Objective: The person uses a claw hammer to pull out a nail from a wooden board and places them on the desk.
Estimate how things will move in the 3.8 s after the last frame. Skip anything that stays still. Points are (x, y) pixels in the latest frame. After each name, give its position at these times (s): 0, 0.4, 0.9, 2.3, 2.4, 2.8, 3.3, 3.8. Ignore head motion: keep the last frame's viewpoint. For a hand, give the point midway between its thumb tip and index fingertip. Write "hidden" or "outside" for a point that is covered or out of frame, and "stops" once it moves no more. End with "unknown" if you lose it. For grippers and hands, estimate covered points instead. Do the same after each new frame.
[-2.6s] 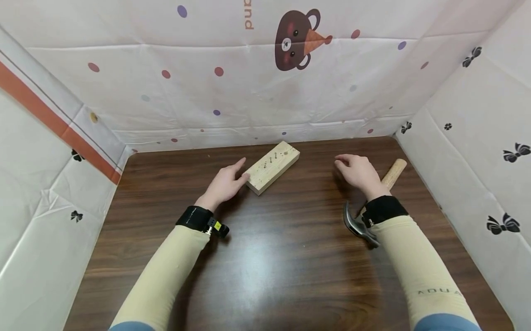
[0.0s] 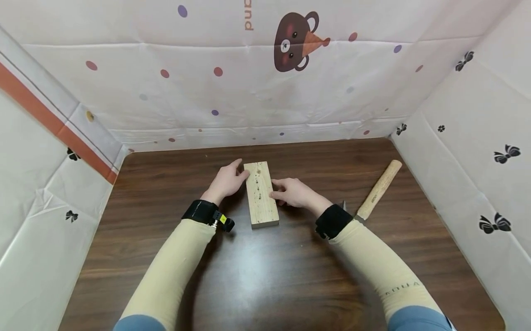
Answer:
claw hammer with wooden handle: (375, 196) (375, 196) (374, 196) (369, 181) (367, 178) (358, 172) (338, 160) (315, 157)
right hand: (271, 187) (292, 174) (392, 169) (379, 149) (376, 147) (362, 140) (349, 140) (321, 133)

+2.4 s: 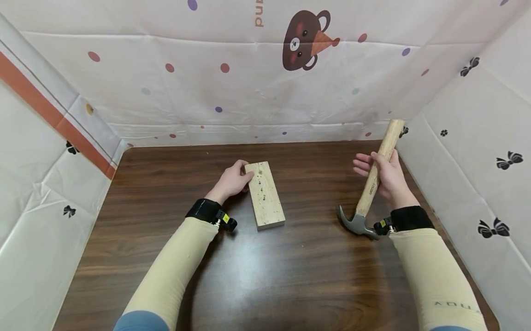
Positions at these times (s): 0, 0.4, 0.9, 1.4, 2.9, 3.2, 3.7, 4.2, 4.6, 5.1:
claw hammer with wooden handle: (373, 180) (367, 175) (351, 163) (335, 160) (276, 161) stops
right hand: (380, 149) (368, 142) (357, 141) (330, 135) (259, 125) (257, 123) (257, 123) (260, 123) (257, 123) (261, 120)

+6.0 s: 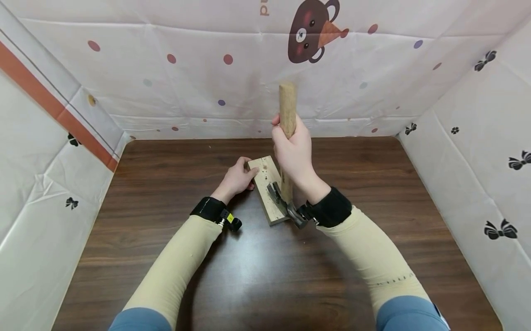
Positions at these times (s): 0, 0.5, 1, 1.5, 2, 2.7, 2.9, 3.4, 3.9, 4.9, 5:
claw hammer with wooden handle: (287, 156) (297, 161) (317, 180) (318, 188) (326, 182) (334, 188) (333, 187) (328, 188) (324, 189) stops
small metal nail: hidden hidden hidden hidden hidden (277, 192) (277, 192) (271, 192) (241, 185) (194, 168) (194, 168)
left hand: (257, 164) (256, 164) (257, 164) (256, 164) (250, 157) (276, 194) (275, 194) (269, 193) (240, 185) (191, 173) (190, 173)
right hand: (275, 124) (287, 136) (319, 159) (321, 170) (333, 163) (342, 169) (341, 170) (334, 171) (328, 172) stops

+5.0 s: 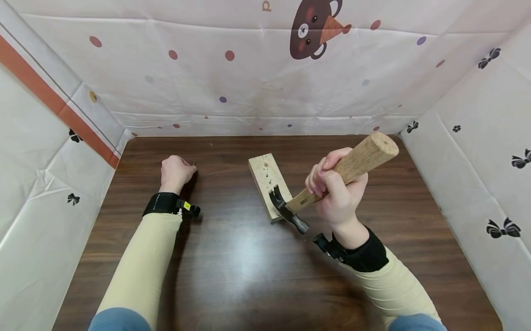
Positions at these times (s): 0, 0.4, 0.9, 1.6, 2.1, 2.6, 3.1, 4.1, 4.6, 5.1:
claw hammer with wooden handle: (324, 185) (325, 185) (326, 184) (309, 158) (289, 156) (280, 153) (277, 153) stops
left hand: (191, 171) (190, 171) (190, 168) (242, 152) (262, 163) stops
right hand: (327, 167) (328, 168) (330, 167) (297, 136) (272, 122) (262, 118) (259, 115) stops

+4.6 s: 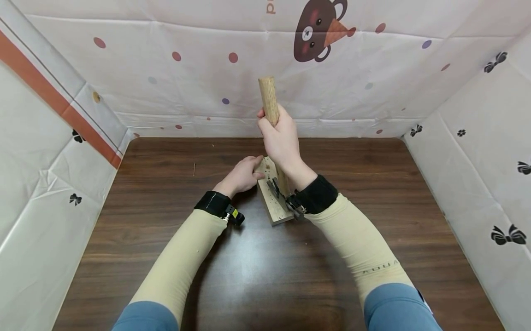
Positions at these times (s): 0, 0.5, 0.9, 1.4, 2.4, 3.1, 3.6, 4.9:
claw hammer with wooden handle: (277, 153) (278, 152) (282, 153) (293, 156) (309, 168) (321, 181) (325, 179) (326, 177)
right hand: (261, 115) (263, 116) (268, 118) (282, 124) (304, 150) (321, 162) (327, 160) (328, 159)

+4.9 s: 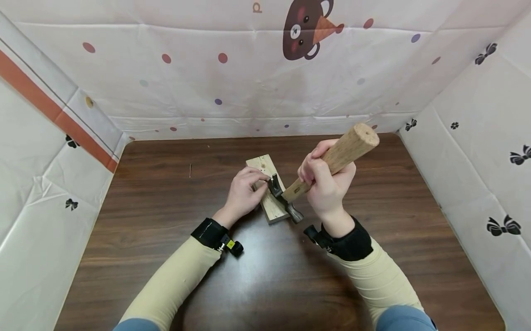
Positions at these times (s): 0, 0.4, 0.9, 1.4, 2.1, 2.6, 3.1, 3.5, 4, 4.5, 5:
claw hammer with wooden handle: (315, 174) (313, 174) (312, 176) (312, 177) (309, 177) (308, 176) (308, 177) (307, 174) (289, 156) (277, 150) (271, 148)
small metal nail: (270, 179) (261, 174) (226, 163) (201, 167) (196, 171) stops
left hand: (269, 182) (263, 175) (229, 167) (202, 169) (196, 175) (192, 174) (191, 173) (196, 169) (239, 154) (260, 161) (259, 161)
right hand: (317, 156) (315, 157) (314, 158) (313, 158) (307, 159) (307, 162) (306, 162) (303, 158) (275, 126) (258, 112) (250, 110)

